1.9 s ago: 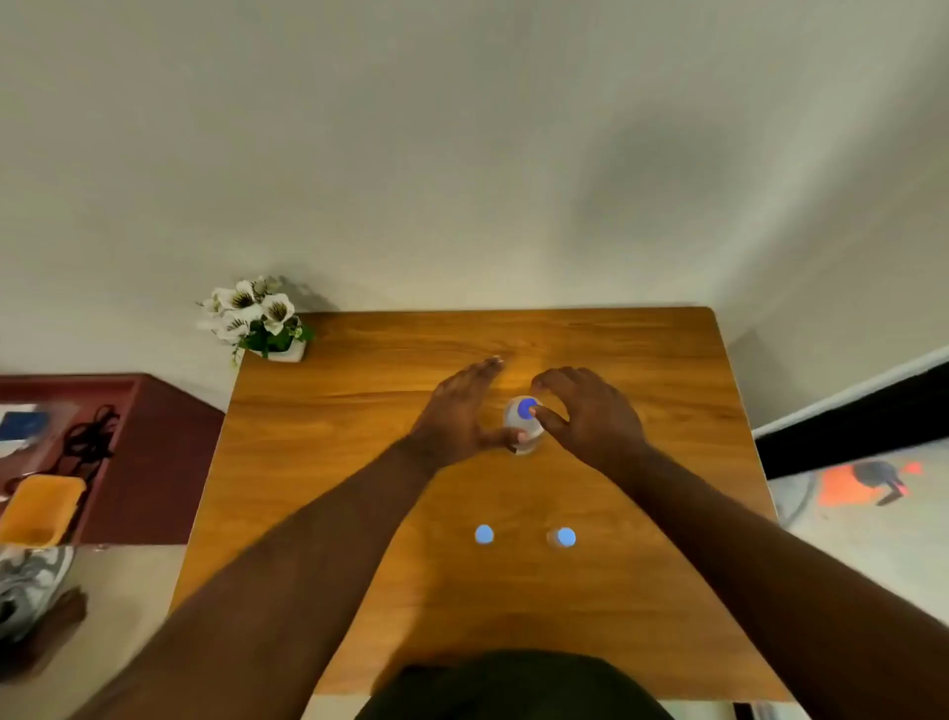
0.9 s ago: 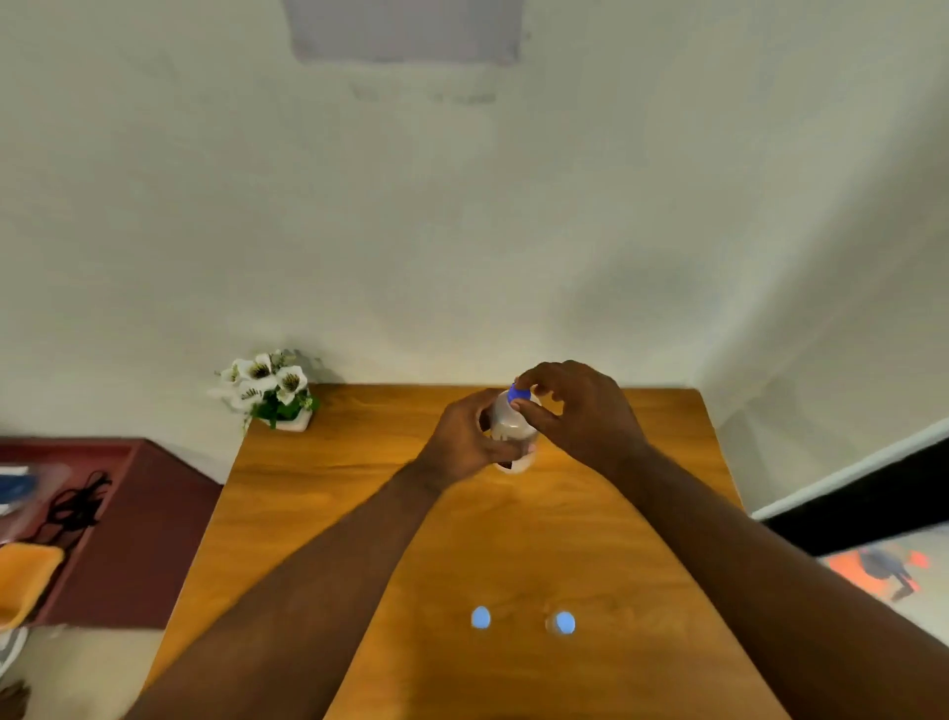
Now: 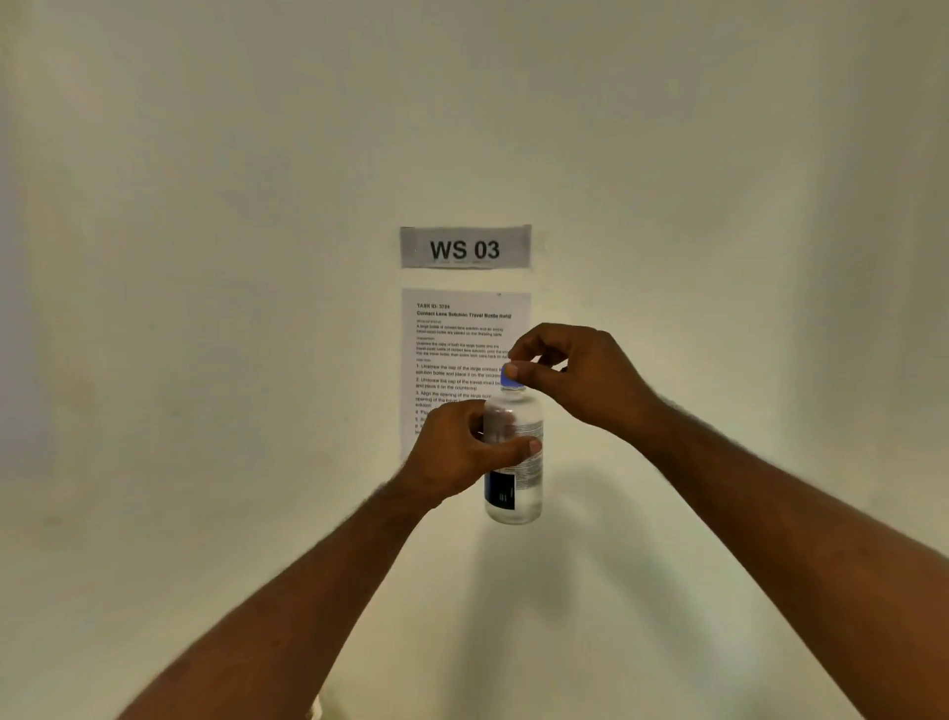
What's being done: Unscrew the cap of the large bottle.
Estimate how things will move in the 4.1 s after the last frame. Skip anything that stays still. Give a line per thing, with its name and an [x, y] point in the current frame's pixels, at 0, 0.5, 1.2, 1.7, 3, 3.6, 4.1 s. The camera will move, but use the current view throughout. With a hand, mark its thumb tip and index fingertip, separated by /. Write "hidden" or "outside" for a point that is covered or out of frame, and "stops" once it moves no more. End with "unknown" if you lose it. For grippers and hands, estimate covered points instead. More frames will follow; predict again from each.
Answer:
large clear bottle: [513, 457] [526, 438] [527, 444] [529, 452] [537, 467] [535, 488] [519, 614]
dark blue cap: [510, 377] [529, 352] [529, 358] [533, 366] [541, 387] [552, 388] [573, 554]
left hand: [531, 441]/[515, 402] [547, 422]/[537, 383] [545, 428]/[534, 402] [549, 436]/[537, 404] [562, 452]/[542, 416] [554, 479]/[539, 444] [538, 620]/[523, 574]
right hand: [508, 366]/[513, 360] [530, 353]/[524, 328] [527, 357]/[513, 333] [536, 361]/[519, 346] [515, 371]/[518, 357] [562, 390]/[534, 382] [578, 562]/[575, 542]

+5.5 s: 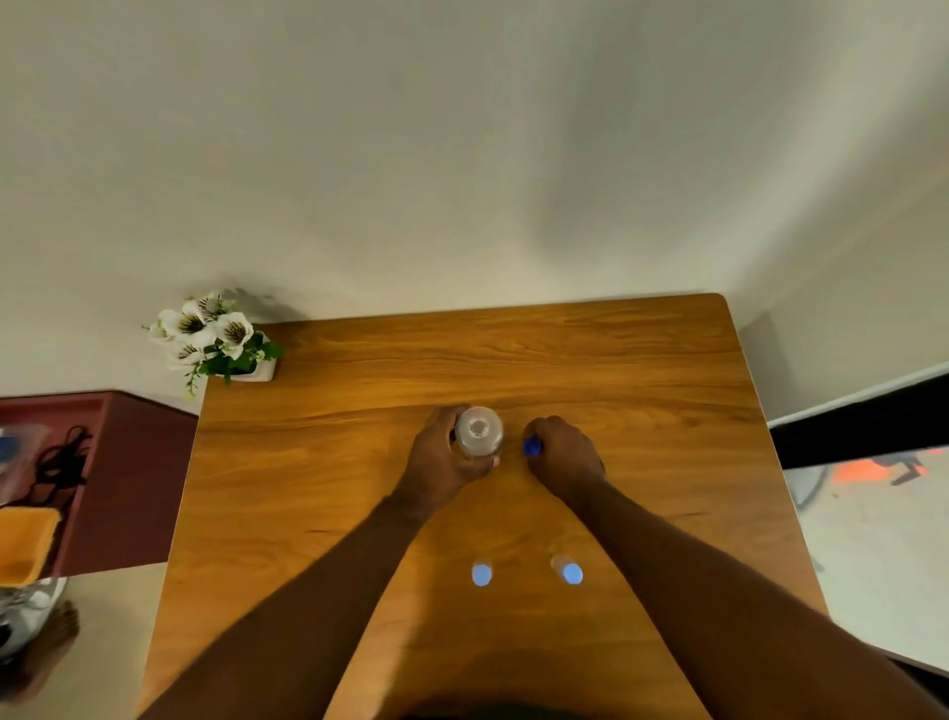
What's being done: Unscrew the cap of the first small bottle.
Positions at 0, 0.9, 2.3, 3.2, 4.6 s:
small clear bottle: [482, 567] [482, 567] [458, 49] hidden hidden
light blue cap: [482, 574] [482, 574] outside hidden hidden
left hand: [498, 464]/[473, 414] [454, 585]/[453, 519] [501, 25]/[468, 51] unknown
right hand: [534, 455]/[528, 438] [490, 525]/[492, 509] outside unknown

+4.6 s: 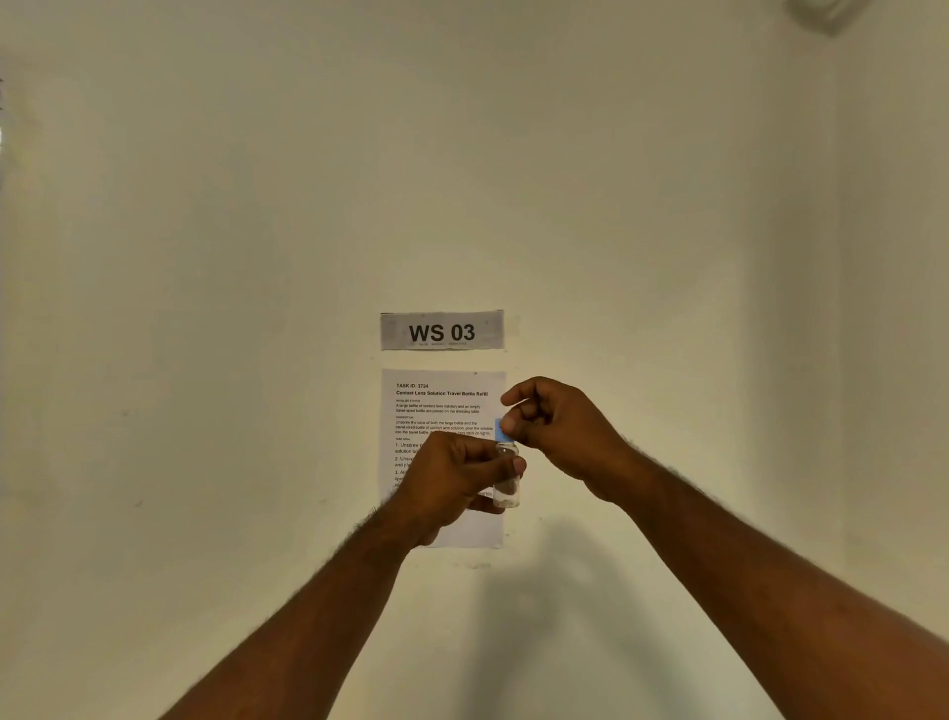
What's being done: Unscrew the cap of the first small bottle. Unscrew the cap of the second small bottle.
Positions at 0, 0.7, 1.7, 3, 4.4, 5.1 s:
small clear bottle: [507, 475] [500, 480] outside outside outside outside
light blue cap: [504, 430] [499, 438] outside hidden hidden hidden
small clear bottle: outside outside outside outside outside [519, 542]
light blue cap: hidden hidden outside outside outside [519, 497]
left hand: [516, 462]/[517, 465] [511, 467]/[513, 468] outside outside outside [531, 541]/[519, 552]
right hand: [505, 419]/[507, 403] [497, 417]/[493, 396] outside/[502, 714] outside outside [508, 504]/[521, 491]

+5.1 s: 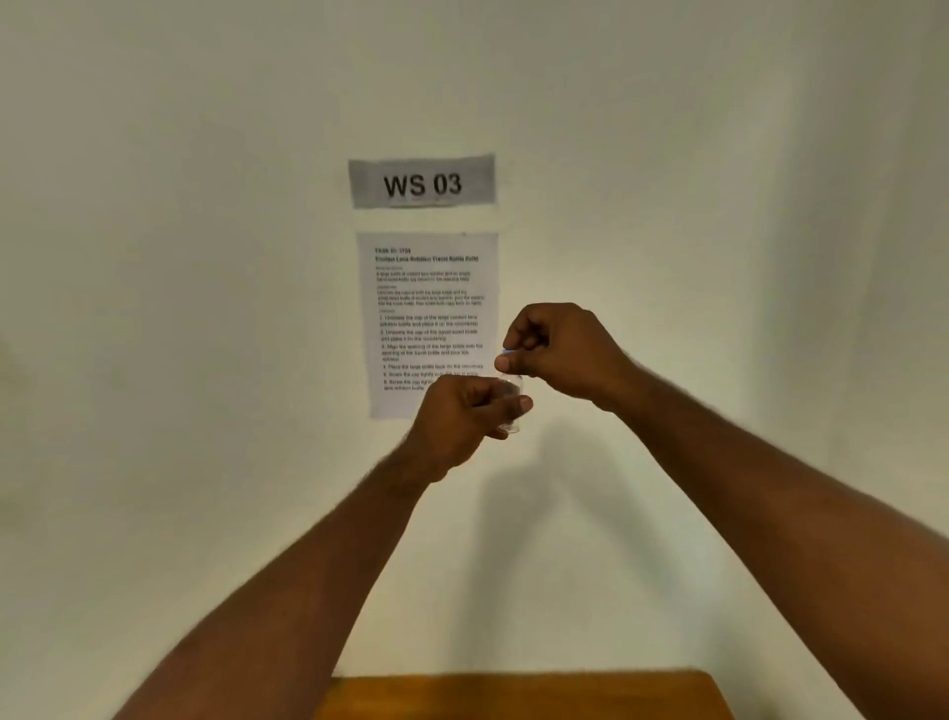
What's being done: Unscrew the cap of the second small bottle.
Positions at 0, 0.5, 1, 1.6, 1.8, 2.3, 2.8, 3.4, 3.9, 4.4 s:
small clear bottle: [510, 404] [504, 346] [500, 336] [495, 339] [496, 339] [498, 345] [501, 360] [551, 616] outside outside
light blue cap: [510, 358] [504, 299] [498, 285] [489, 288] [493, 285] [495, 292] [512, 270] [601, 569] outside outside
left hand: [523, 403]/[511, 414] [519, 340]/[519, 352] [513, 328]/[514, 334] [507, 331]/[507, 336] [511, 330]/[512, 337] [511, 338]/[515, 346] [513, 363]/[512, 373] [566, 639]/[555, 604] outside outside
right hand: [498, 366]/[513, 352] [511, 300]/[496, 288] [510, 285]/[488, 258] [481, 273]/[480, 251] [493, 276]/[488, 254] [507, 284]/[491, 260] [513, 272]/[503, 253] [603, 592]/[599, 556] outside outside

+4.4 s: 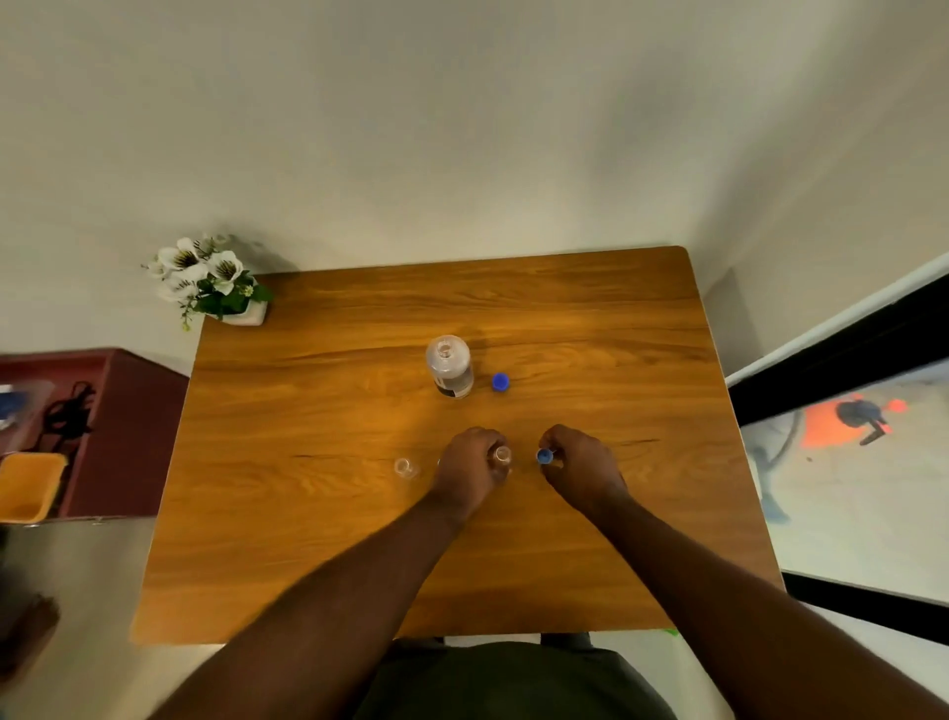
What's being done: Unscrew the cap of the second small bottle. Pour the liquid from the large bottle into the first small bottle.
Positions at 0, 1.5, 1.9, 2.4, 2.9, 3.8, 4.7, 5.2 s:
large clear bottle: [451, 365] [451, 365] [447, 363] [447, 357] [485, 242] hidden hidden hidden
small clear bottle: [405, 469] [405, 469] [403, 470] [406, 450] [395, 251] hidden hidden hidden
left hand: [509, 468]/[508, 451] [412, 495]/[375, 443] [417, 488]/[405, 455] [417, 465]/[407, 438] [412, 275]/[405, 257] unknown
right hand: [547, 464]/[542, 448] [454, 400]/[480, 337] [438, 402]/[453, 342] [430, 384]/[451, 338] [460, 259]/[475, 189] unknown

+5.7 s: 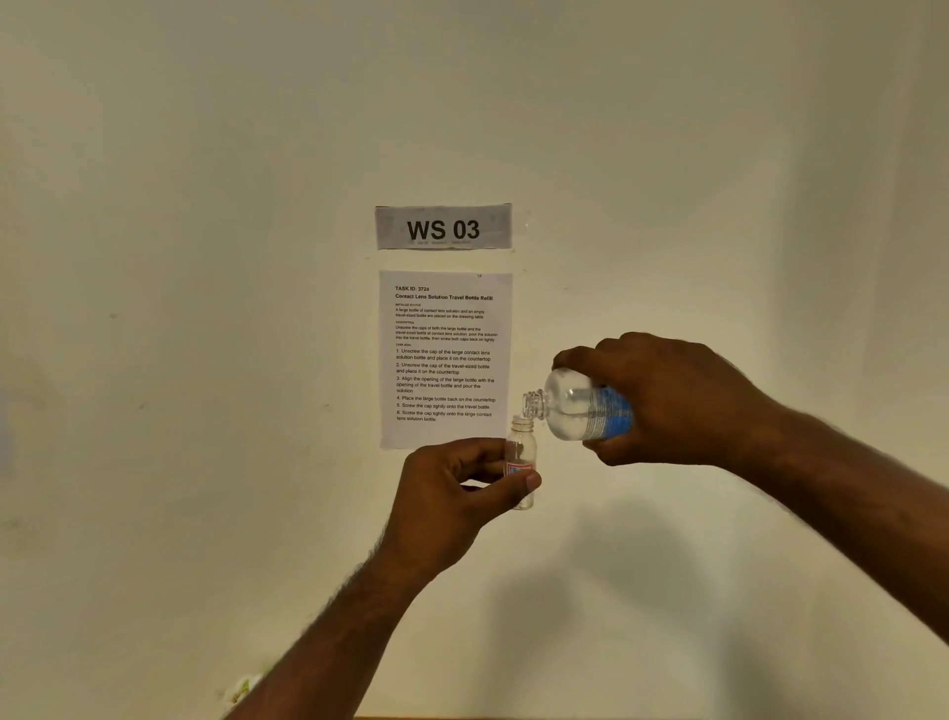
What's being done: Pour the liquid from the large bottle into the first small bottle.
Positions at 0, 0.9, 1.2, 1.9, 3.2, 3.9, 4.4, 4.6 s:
large clear bottle: [584, 407] [581, 405] [577, 403] [577, 404] [570, 406] [573, 410] [554, 487] [549, 577]
small clear bottle: [520, 463] [516, 462] [513, 460] [512, 460] [506, 463] [508, 468] [495, 514] [479, 601]
left hand: [529, 479]/[522, 451] [526, 475]/[519, 448] [522, 475]/[514, 449] [520, 477]/[511, 448] [514, 477]/[508, 450] [518, 480]/[510, 456] [504, 531]/[496, 504] [489, 622]/[481, 589]
right hand: [587, 447]/[557, 363] [583, 443]/[553, 360] [581, 443]/[552, 360] [580, 441]/[548, 356] [573, 445]/[540, 361] [573, 448]/[545, 363] [528, 532]/[538, 456] [515, 595]/[533, 528]

